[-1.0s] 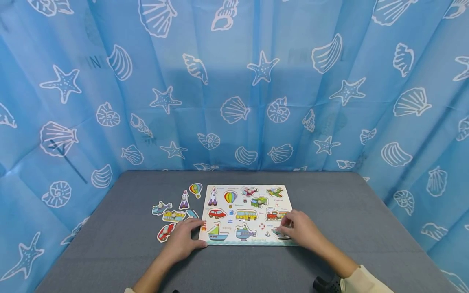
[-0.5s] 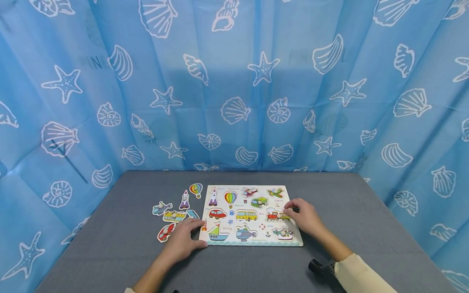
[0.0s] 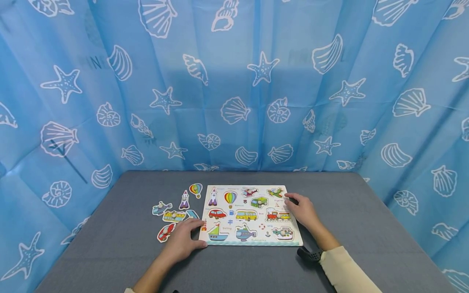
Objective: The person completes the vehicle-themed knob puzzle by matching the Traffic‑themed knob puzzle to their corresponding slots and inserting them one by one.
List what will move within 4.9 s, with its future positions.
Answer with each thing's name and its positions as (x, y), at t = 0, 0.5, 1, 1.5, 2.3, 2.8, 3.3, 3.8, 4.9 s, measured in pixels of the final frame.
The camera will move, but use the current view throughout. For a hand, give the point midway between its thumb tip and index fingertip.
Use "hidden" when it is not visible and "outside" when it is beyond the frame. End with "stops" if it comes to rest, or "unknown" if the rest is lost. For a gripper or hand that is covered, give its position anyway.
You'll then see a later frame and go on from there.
left hand: (211, 234) (211, 233) (210, 234) (209, 218) (204, 195) (201, 191) stops
right hand: (290, 198) (291, 201) (293, 204) stops

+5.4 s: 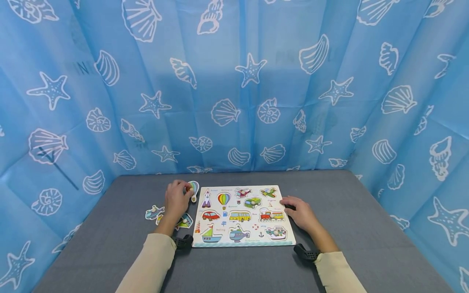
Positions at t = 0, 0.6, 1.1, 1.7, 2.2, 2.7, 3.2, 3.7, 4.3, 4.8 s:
hot-air balloon puzzle piece: (193, 190) (213, 190) (221, 193) (224, 197) stops
rocket puzzle piece: (178, 203) (178, 203) (178, 203) (178, 203) (178, 203) (178, 203) (178, 203) (179, 203) (181, 199) (197, 189)
left hand: (197, 190) (218, 191) (226, 193) (229, 197) (230, 198) (221, 199) (196, 197) (185, 200) (188, 200) (202, 191)

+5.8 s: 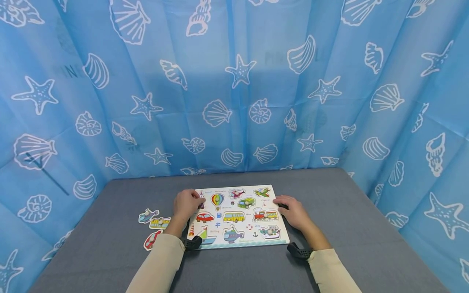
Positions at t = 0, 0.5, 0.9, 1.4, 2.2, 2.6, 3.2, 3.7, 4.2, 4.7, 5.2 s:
sailboat puzzle piece: (179, 224) (179, 224) (179, 224) (179, 224) (179, 222) (180, 221) (185, 218) (192, 225) (202, 232) (205, 237) (205, 237)
left hand: (206, 200) (206, 201) (204, 206) (190, 218) (184, 225) (185, 224) (188, 222) (196, 225) (206, 231) (209, 236) (209, 237)

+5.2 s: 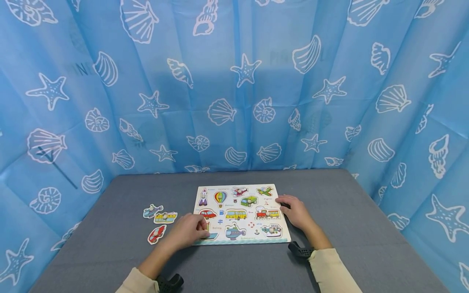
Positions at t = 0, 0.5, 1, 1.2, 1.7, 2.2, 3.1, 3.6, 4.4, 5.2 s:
yellow bus puzzle piece: (166, 217) (166, 217) (166, 217) (166, 217) (166, 217) (166, 216) (167, 213) (174, 210) (207, 220) (228, 218)
left hand: (211, 233) (212, 234) (205, 226) (197, 220) (178, 216) (172, 218) (172, 214) (182, 210) (214, 216) (231, 216)

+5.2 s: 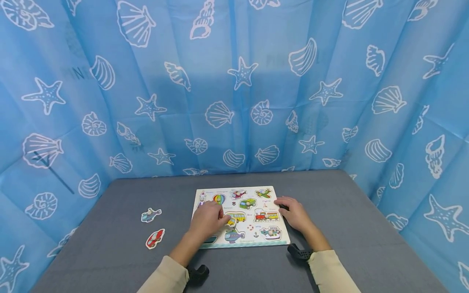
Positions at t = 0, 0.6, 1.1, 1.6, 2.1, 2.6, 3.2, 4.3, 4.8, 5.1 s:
yellow bus puzzle piece: (227, 221) (233, 220) (234, 219) stops
left hand: (230, 219) (237, 220) (236, 219) (238, 217) (239, 217) (235, 214) (204, 204) (165, 207) (161, 211) (159, 213)

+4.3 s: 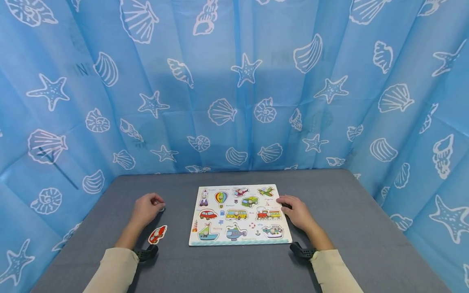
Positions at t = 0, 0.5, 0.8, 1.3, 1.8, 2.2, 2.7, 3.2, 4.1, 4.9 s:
blue submarine puzzle piece: hidden (156, 211) (156, 211) (154, 211) (157, 207) (168, 207) (184, 208) (205, 218) (236, 232) (236, 233)
left hand: (167, 204) (163, 208) (161, 210) (157, 212) (161, 211) (171, 209) (187, 210) (209, 219) (239, 231) (237, 230)

